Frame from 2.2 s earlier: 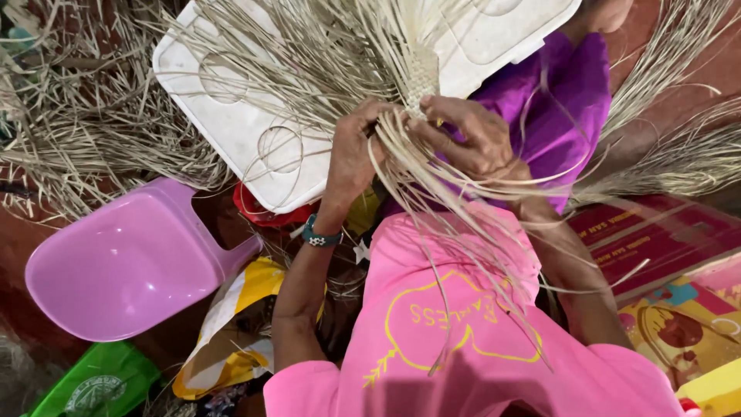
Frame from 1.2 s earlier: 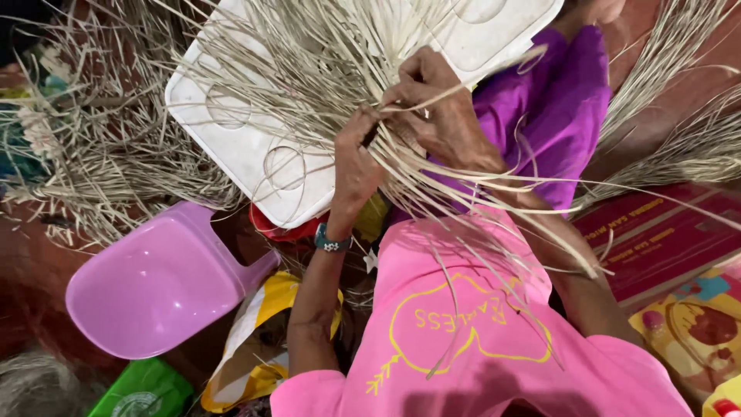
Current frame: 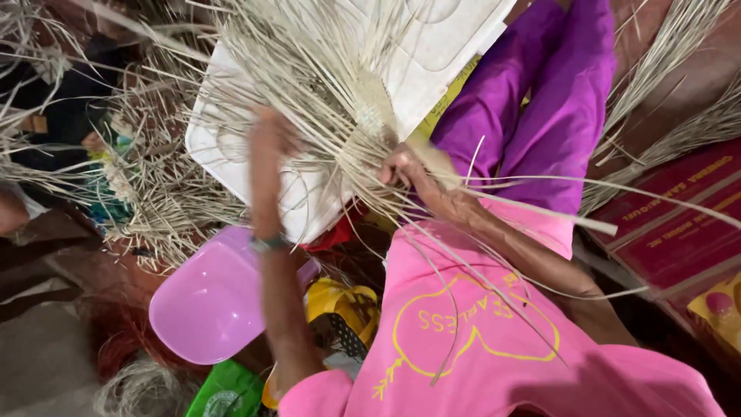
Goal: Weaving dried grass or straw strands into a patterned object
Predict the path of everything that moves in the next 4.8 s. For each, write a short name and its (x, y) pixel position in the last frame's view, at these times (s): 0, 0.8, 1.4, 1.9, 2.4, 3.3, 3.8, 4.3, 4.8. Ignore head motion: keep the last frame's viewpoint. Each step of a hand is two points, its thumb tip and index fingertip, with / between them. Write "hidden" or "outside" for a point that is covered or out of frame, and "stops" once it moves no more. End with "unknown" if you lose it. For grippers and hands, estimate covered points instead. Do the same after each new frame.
partly woven straw piece with loose strands: (353, 110) (173, 104) (205, 40) (337, 63) (340, 65) (329, 65) (333, 70) (327, 69) (326, 72)
left hand: (257, 111)/(276, 112) (115, 134)/(93, 82) (304, 66)/(302, 76) (380, 114)/(359, 103) (381, 102)/(366, 89) (377, 96)/(370, 82) (340, 101)/(344, 90) (348, 106)/(356, 94) (354, 97)/(351, 85)
right hand: (408, 176)/(396, 187) (448, 94)/(541, 29) (407, 156)/(404, 136) (391, 129)/(384, 110) (387, 110)/(379, 90) (376, 146)/(369, 143) (379, 102)/(376, 96) (377, 100)/(361, 96) (366, 99)/(359, 102)

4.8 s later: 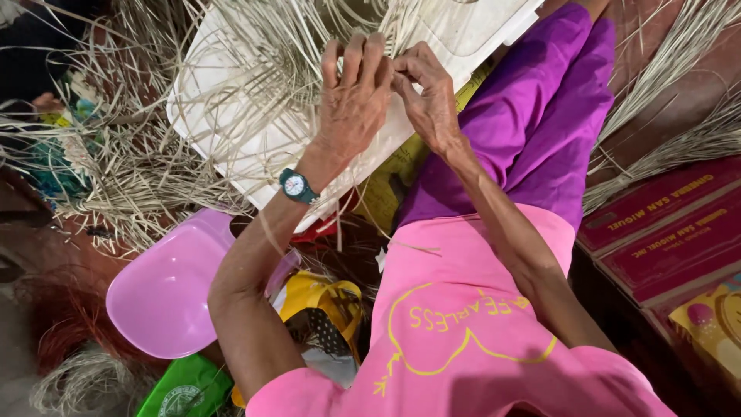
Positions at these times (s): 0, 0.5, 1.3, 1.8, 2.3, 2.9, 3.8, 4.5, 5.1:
partly woven straw piece with loose strands: (353, 35) (353, 54) (351, 60) (382, 64) (375, 63) (377, 64) (368, 70) (372, 71) (358, 74)
left hand: (380, 69)/(380, 53) (294, 81)/(295, 68) (364, 90)/(353, 111) (387, 91)/(390, 100) (388, 116)/(400, 109) (373, 111)/(354, 139) (371, 117)/(360, 143) (370, 125)/(375, 128) (373, 113)/(376, 128)
right hand: (395, 72)/(386, 74) (391, 78)/(394, 84) (391, 84)/(387, 81) (455, 102)/(483, 42) (413, 110)/(402, 99) (433, 121)/(427, 85) (392, 126)/(393, 107) (390, 113)/(393, 103) (389, 123)/(386, 100)

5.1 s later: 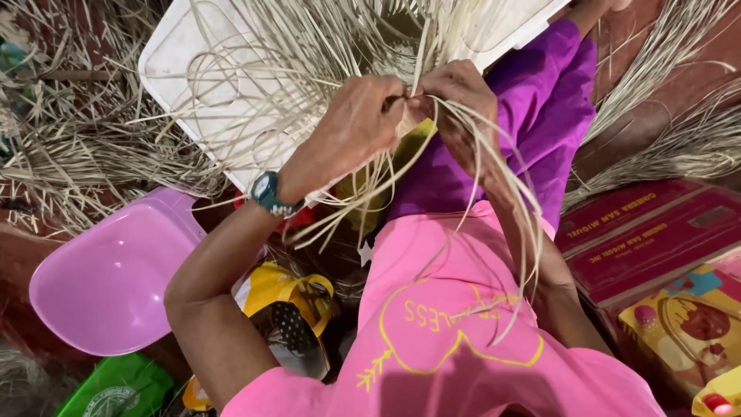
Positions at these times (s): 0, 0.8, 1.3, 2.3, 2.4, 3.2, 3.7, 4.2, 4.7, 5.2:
partly woven straw piece with loose strands: (394, 52) (417, 56) (413, 62) (400, 61) (403, 61) (401, 68) stops
left hand: (404, 97)/(401, 114) (410, 127)/(413, 112) (398, 112)/(408, 119) (400, 130)/(406, 115) (401, 129)/(406, 105) (397, 116)/(403, 130) (393, 124)/(403, 113) (365, 108)/(375, 101) (389, 121)/(383, 91) (373, 99)/(394, 94)
right hand: (418, 110)/(420, 85) (416, 106)/(411, 96) (429, 140)/(410, 124) (415, 109)/(420, 94) (412, 103)/(429, 97) (426, 119)/(422, 117) (417, 114)/(438, 105) (413, 96)/(417, 81) (414, 112)/(410, 105) (418, 134)/(421, 124)

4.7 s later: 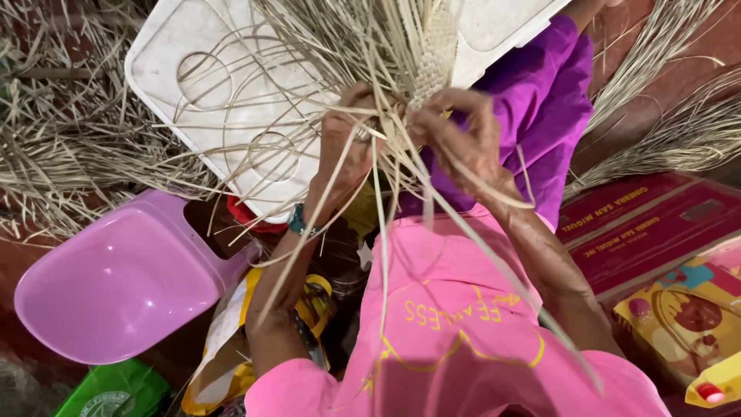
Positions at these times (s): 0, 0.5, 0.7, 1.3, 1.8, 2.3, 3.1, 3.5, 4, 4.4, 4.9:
partly woven straw piece with loose strands: (399, 67) (400, 71) (398, 74) (391, 69) (392, 63) (395, 63) (395, 66) (386, 54) (371, 59) (374, 53) (381, 52)
left hand: (391, 128)/(384, 97) (374, 104)/(394, 99) (384, 130)/(389, 98) (354, 97)/(377, 73) (402, 131)/(404, 110) (415, 104)/(414, 95) (356, 43)/(293, 26) (381, 83)/(383, 79) (404, 87)/(395, 63) (396, 84)/(388, 90) (411, 67)/(370, 30)
right hand: (416, 119)/(413, 112) (420, 140)/(424, 130) (420, 137)/(418, 133) (487, 13)/(499, 37) (417, 89)/(421, 86) (427, 139)/(441, 107) (453, 118)/(437, 135) (429, 115)/(418, 125) (608, 71)/(592, 73) (409, 92)/(398, 55) (415, 48)/(439, 53)

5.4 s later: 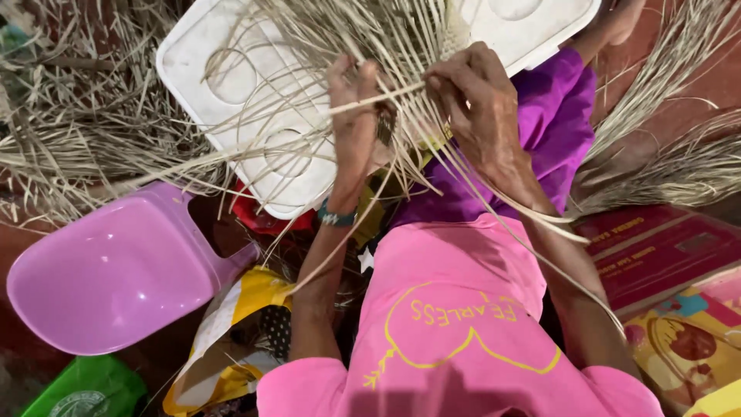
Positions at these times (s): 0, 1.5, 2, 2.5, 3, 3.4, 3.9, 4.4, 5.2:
partly woven straw piece with loose strands: (399, 58) (414, 69) (422, 68) (419, 68) (403, 70) (404, 84) (403, 84) (400, 83) (393, 79)
left hand: (372, 76)/(363, 53) (410, 116)/(414, 123) (408, 123)/(417, 119) (397, 119)/(408, 127) (393, 145)/(399, 144) (392, 129)/(398, 140) (400, 133)/(403, 140) (390, 140)/(397, 141) (395, 132)/(406, 135)
right hand: (435, 79)/(431, 66) (427, 129)/(421, 105) (422, 103)/(415, 90) (414, 101)/(413, 96) (403, 118)/(397, 99) (411, 144)/(399, 133) (411, 149)/(401, 139) (418, 139)/(408, 134) (411, 126)/(401, 123)

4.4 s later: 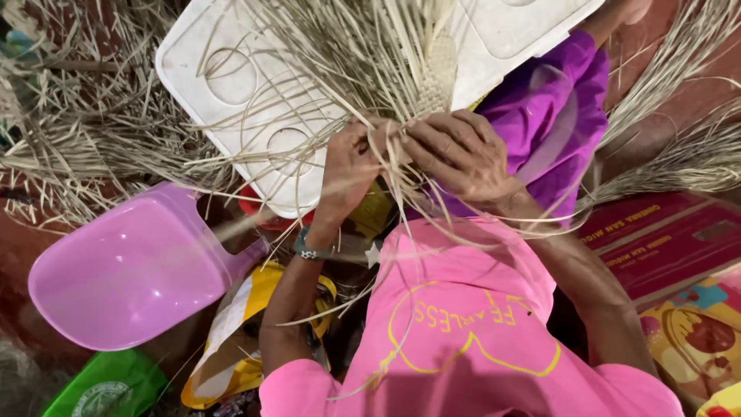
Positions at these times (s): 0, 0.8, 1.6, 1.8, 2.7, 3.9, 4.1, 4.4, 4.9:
partly woven straw piece with loose strands: (399, 81) (392, 77) (384, 68) (387, 73) (377, 57) (367, 63) (372, 55) (369, 67) (367, 79)
left hand: (391, 141)/(398, 141) (396, 133)/(408, 135) (402, 128)/(405, 119) (404, 119)/(401, 117) (382, 92)/(385, 102) (373, 67)/(369, 85) (373, 71)/(379, 78) (296, 32)/(305, 26) (371, 95)/(354, 96)
right hand: (420, 139)/(410, 134) (412, 125)/(402, 122) (400, 91)/(389, 88) (431, 39)/(429, 51) (420, 133)/(423, 128) (414, 124)/(433, 85) (361, 131)/(373, 89) (422, 104)/(402, 128) (440, 119)/(405, 109)

